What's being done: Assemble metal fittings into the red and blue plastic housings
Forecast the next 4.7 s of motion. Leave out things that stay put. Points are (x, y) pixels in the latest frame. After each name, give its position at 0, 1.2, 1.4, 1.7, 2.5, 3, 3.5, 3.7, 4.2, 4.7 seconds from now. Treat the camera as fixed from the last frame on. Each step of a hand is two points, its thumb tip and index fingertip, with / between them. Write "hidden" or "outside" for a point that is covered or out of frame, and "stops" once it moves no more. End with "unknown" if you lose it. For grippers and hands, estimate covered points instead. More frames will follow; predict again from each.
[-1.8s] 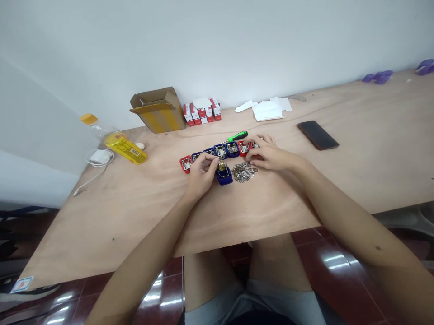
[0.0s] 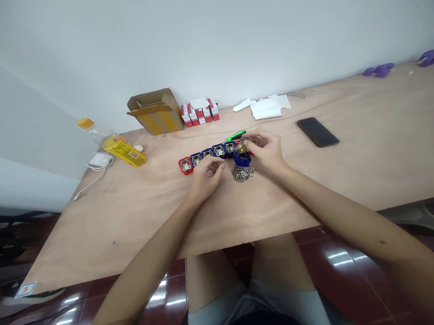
blue plastic housing with metal fitting: (242, 155) (242, 165) (242, 170) (239, 178) (237, 178) (228, 178) (225, 175) (219, 171) stops
left hand: (225, 163)/(225, 162) (227, 174)/(230, 176) (227, 164)/(227, 162) (228, 163)/(227, 161) (231, 167)/(230, 163) (226, 161)/(227, 158) (223, 158)/(222, 155) (216, 155)/(216, 153) (217, 155)/(217, 153) (221, 157)/(220, 156)
right hand: (243, 142)/(243, 138) (238, 151)/(236, 142) (236, 157)/(234, 147) (231, 167)/(228, 156) (229, 165)/(228, 158) (231, 163)/(227, 157) (239, 151)/(231, 155) (244, 157)/(236, 164) (233, 164)/(232, 167) (233, 160)/(228, 163)

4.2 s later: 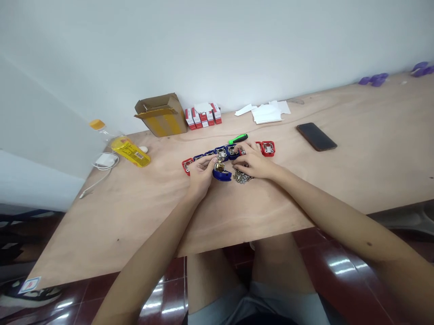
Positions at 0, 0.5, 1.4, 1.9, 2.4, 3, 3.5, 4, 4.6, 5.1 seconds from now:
left hand: (220, 157)/(219, 155) (223, 158)/(222, 157) (226, 161)/(226, 160) stops
right hand: (235, 166)/(234, 169) (234, 162)/(230, 164) (231, 165)/(227, 165) (231, 165)/(229, 166) (233, 166)/(228, 167) (233, 168)/(228, 169) (232, 168)/(228, 170) (233, 167)/(227, 169) (232, 168)/(229, 167) (233, 167)/(226, 163)

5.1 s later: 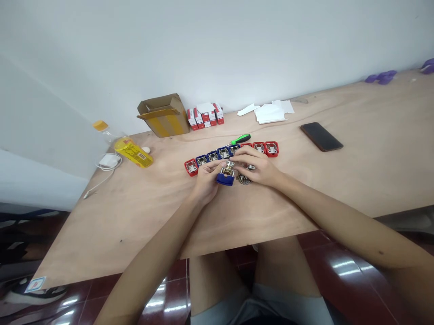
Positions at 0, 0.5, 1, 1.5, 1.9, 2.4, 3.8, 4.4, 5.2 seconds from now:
blue plastic housing with metal fitting: (226, 176) (225, 177) (223, 176) (225, 176) (219, 169) (221, 171) (232, 182) stops
left hand: (229, 162)/(230, 161) (229, 162)/(230, 161) (229, 162)/(230, 161) (229, 163)/(231, 161) (221, 158)/(221, 157) (224, 159)/(223, 158) (234, 166)/(234, 166) stops
right hand: (237, 168)/(229, 164) (238, 167)/(232, 163) (238, 166)/(231, 163) (237, 165)/(234, 162) (256, 157)/(254, 164) (253, 164)/(253, 166) (232, 170)/(228, 170) stops

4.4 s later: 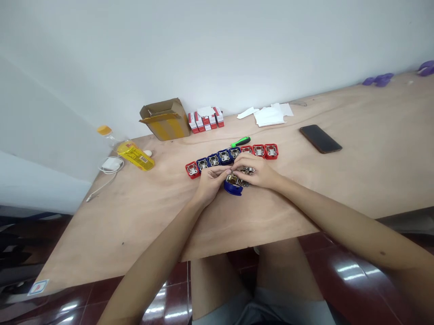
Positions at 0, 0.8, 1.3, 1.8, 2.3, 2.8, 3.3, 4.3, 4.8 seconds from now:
blue plastic housing with metal fitting: (234, 184) (233, 182) (229, 182) (227, 181) (230, 182) (230, 182) (231, 181) (242, 180) (240, 178)

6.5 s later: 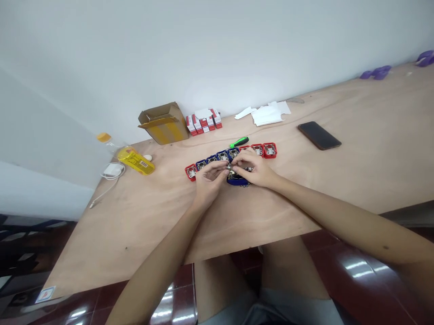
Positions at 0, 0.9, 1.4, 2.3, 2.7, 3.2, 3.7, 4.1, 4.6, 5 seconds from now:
blue plastic housing with metal fitting: (237, 178) (239, 179) (222, 172) (229, 169) (229, 168) (230, 168) (230, 170) (247, 170) (293, 160) (284, 151)
left hand: (231, 171)/(228, 164) (233, 175)/(232, 170) (216, 162)/(213, 157) (225, 173)/(225, 158) (235, 178)/(228, 161) (235, 177)/(231, 166) (235, 178)/(230, 161) (229, 174)/(229, 168) (223, 178)/(222, 176) (222, 175)/(221, 175)
right hand: (233, 167)/(234, 168) (233, 167)/(233, 169) (231, 188)/(228, 170) (234, 176)/(230, 172) (234, 174)/(229, 156) (236, 174)/(234, 169) (234, 179)/(237, 170) (246, 182)/(246, 163) (287, 166)/(293, 142) (280, 157)/(284, 133)

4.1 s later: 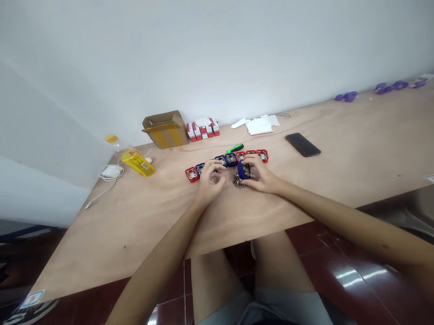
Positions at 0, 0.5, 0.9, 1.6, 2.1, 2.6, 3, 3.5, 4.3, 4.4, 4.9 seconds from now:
blue plastic housing with metal fitting: (243, 170) (282, 164) (275, 156) stops
red plastic housing with metal fitting: (262, 155) (262, 155) (262, 155) (263, 156) (264, 154) (227, 168) (228, 169) (229, 170) (224, 169) (224, 169) (228, 174)
left hand: (226, 176)/(226, 170) (221, 180)/(221, 178) (220, 177)/(220, 177) (240, 182)/(241, 172) (239, 182)/(243, 175) (223, 176)/(224, 158) (224, 178)/(228, 161) (229, 178)/(230, 166) (225, 177)/(227, 163) (226, 177)/(227, 164) (228, 181)/(230, 169)
right hand: (242, 183)/(242, 166) (278, 170)/(282, 150) (271, 162)/(275, 141) (260, 164)/(261, 150) (261, 162)/(260, 148) (227, 177)/(219, 160) (231, 178)/(222, 159) (233, 178)/(221, 163) (230, 176)/(223, 164) (230, 178)/(224, 165) (231, 180)/(228, 171)

